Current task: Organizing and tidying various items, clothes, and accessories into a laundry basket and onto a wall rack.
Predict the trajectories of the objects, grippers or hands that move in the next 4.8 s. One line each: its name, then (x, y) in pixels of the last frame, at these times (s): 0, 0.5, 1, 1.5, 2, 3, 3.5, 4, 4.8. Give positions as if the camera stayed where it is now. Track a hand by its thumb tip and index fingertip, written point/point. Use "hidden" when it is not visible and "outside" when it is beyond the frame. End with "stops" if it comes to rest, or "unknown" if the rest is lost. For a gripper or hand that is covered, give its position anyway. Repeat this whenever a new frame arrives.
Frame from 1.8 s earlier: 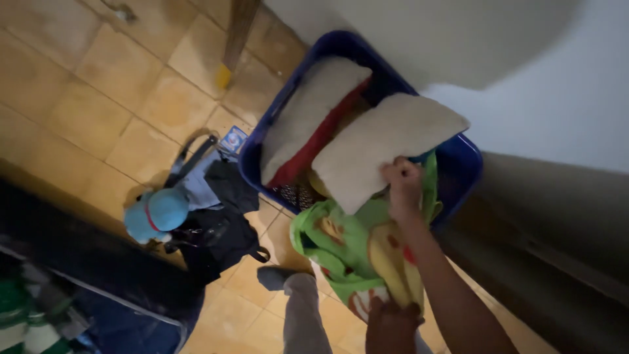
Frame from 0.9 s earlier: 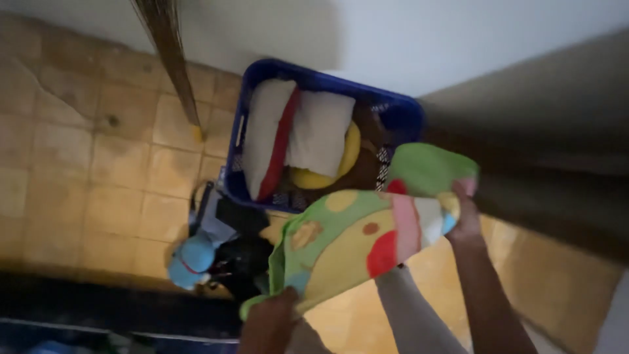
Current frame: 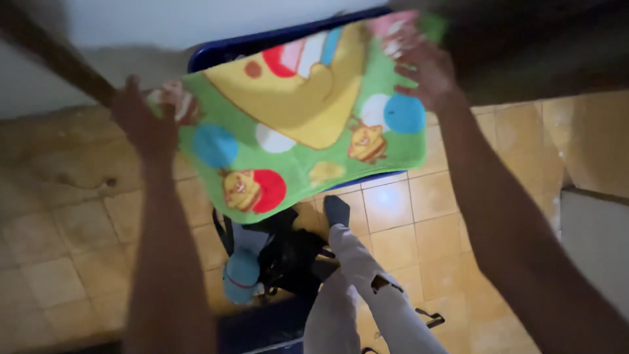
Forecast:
green cartoon blanket: (300, 113) (307, 93) (308, 91) (293, 102) (352, 113) (352, 113) (352, 113) (342, 123) (350, 90)
blue plush toy: (242, 275) (242, 275) (242, 275) (242, 275) (242, 275) (242, 275) (325, 267) (310, 266) (390, 149)
left hand: (170, 100)/(148, 87) (271, 166)/(256, 138) (279, 154)/(258, 112) (272, 147)/(259, 123) (235, 195)/(237, 189) (262, 215)/(264, 213) (258, 228)/(259, 228) (295, 167)/(311, 144) (336, 65)/(338, 57)
right hand: (423, 39)/(414, 43) (376, 151)/(380, 130) (355, 143)/(349, 126) (367, 155)/(373, 146) (336, 175)/(348, 159) (342, 224)/(366, 211) (307, 280)/(343, 273) (308, 277)/(323, 274) (387, 182)/(400, 168)

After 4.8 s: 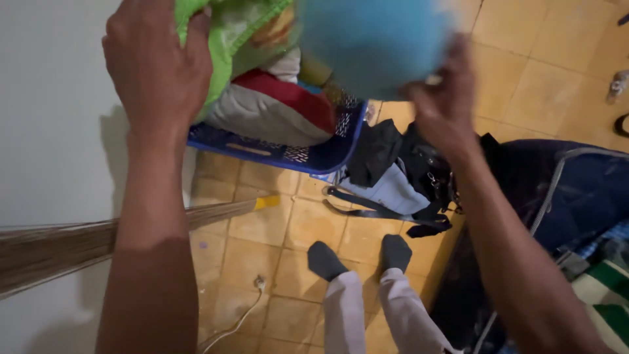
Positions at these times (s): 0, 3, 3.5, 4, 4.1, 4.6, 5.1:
green cartoon blanket: (236, 39) (370, 202) (300, 184) (347, 20) (323, 50) (304, 99) (286, 137)
blue plush toy: (378, 44) outside outside hidden hidden hidden hidden
right hand: (410, 84)/(414, 52) (387, 169)/(342, 141) outside outside outside (424, 21)/(411, 17) (312, 64)/(301, 33)

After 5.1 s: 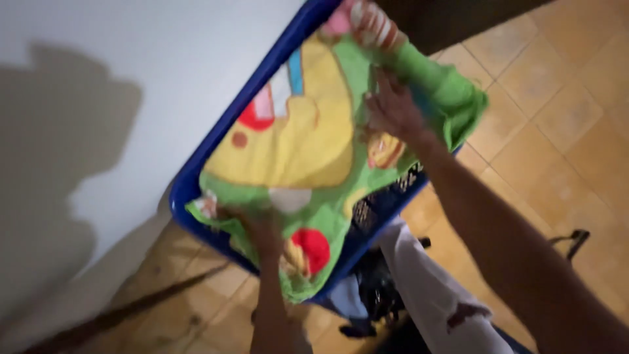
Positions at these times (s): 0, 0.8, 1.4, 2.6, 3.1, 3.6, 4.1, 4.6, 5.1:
green cartoon blanket: (310, 152) (266, 162) (284, 180) (322, 122) stops
blue-gray patterned cloth: (344, 295) (344, 295) (344, 295) (344, 295) (344, 295) (417, 255) outside outside outside
left hand: (273, 208)/(236, 204) (225, 221)/(207, 210) (229, 215)/(193, 210) (341, 273)/(342, 260) (342, 286)/(345, 283) (362, 287)/(365, 287) (422, 340)/(469, 345) outside (369, 336)/(381, 331)
right hand: (369, 98)/(375, 66) (343, 87)/(345, 64) (337, 92)/(337, 81) outside/(616, 314) (420, 290)/(426, 282) (437, 272)/(440, 273) outside outside outside

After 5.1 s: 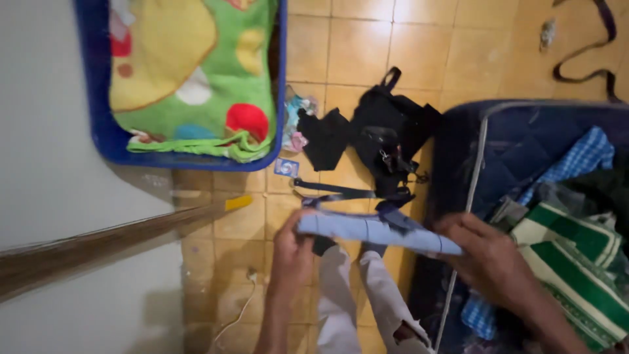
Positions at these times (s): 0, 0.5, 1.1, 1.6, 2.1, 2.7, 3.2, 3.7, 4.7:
blue-gray patterned cloth: (374, 226) (161, 91) (208, 100) stops
black fabric bag: (391, 128) (391, 128) (391, 128) (378, 128) (381, 149) (388, 229) (462, 294) outside hidden
left hand: (316, 228)/(321, 217) (50, 142)/(39, 124) (229, 228)/(235, 229) (322, 221)/(325, 221) (340, 210)/(341, 208) (324, 262)/(318, 249) (339, 323)/(308, 304) (356, 342)/(353, 327) (392, 231)/(460, 184)
right hand: (437, 255)/(439, 236) (231, 150)/(206, 134) (323, 246)/(322, 239) (363, 191)/(359, 180) (412, 193)/(415, 186) (410, 300)/(417, 290) (522, 335)/(526, 303) outside/(516, 337) unknown

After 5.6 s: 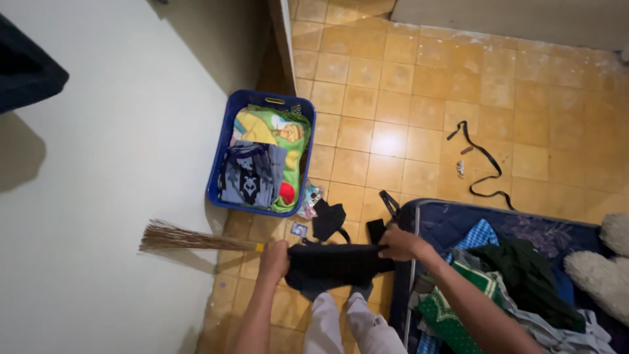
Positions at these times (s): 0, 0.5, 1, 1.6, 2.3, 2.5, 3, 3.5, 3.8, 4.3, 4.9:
black fabric bag: (334, 265) (259, 138) (226, 121) stops
small black cloth: (327, 219) (327, 219) (327, 219) (327, 219) (326, 199) (324, 203) (347, 184) (370, 140) hidden hidden hidden
clear mesh pouch with colorful items: (312, 200) (312, 200) (312, 200) (312, 200) (312, 200) (312, 200) (312, 200) (312, 200) (298, 172) (294, 161) (372, 120)
black cap with gold mosque logo: (376, 231) (376, 231) (376, 231) (376, 231) (376, 231) (376, 231) (376, 231) (376, 231) (376, 231) (383, 187) (390, 184)
left hand: (288, 249)/(287, 246) (204, 134)/(210, 127) (218, 202)/(221, 193) (279, 247)/(281, 246) (319, 212)/(308, 208) (323, 214)/(305, 210) (321, 198)/(320, 200) (338, 173)/(338, 167) (296, 188)/(295, 183) (297, 178)/(294, 174) (359, 137)/(361, 130)
right hand: (381, 255)/(383, 248) (319, 135)/(320, 136) (299, 205)/(295, 204) (347, 241)/(346, 239) (332, 202)/(328, 195) (334, 202)/(330, 200) (355, 188)/(360, 183) (368, 141)/(373, 139) (412, 113)/(426, 110) (371, 195)/(382, 172) (390, 175)/(381, 177)

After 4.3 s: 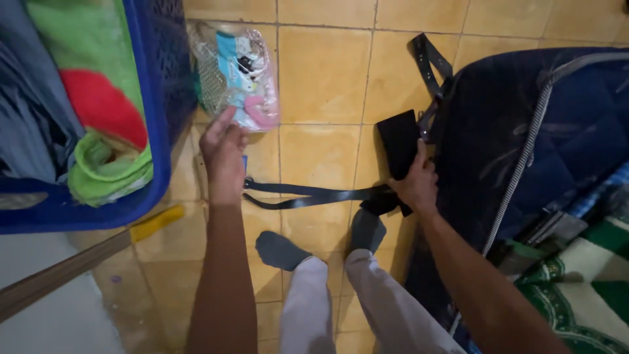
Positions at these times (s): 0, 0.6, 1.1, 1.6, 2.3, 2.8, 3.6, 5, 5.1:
clear mesh pouch with colorful items: (236, 77) (480, 13) outside stops
black cap with gold mosque logo: (401, 152) (441, 171) (405, 185) (178, 197) (18, 190) stops
dark strap with metal ring: (319, 195) (319, 195) (319, 195) (319, 195) (319, 195) (301, 226) (309, 223) (319, 259) (314, 265)
left hand: (239, 128)/(234, 112) (458, 73)/(453, 42) (428, 199)/(394, 145) (121, 195)/(121, 176) (208, 248)/(208, 245) (248, 238)/(242, 225) (286, 253)/(280, 237) (288, 255)/(283, 242) (274, 259)/(273, 243)
right hand: (389, 180)/(425, 139) (478, 183)/(439, 168) (414, 228)/(426, 158) (250, 246)/(266, 171) (340, 214)/(340, 202) (332, 246)/(324, 220) (329, 228)/(321, 216) (357, 273)/(354, 255) (374, 281)/(369, 261)

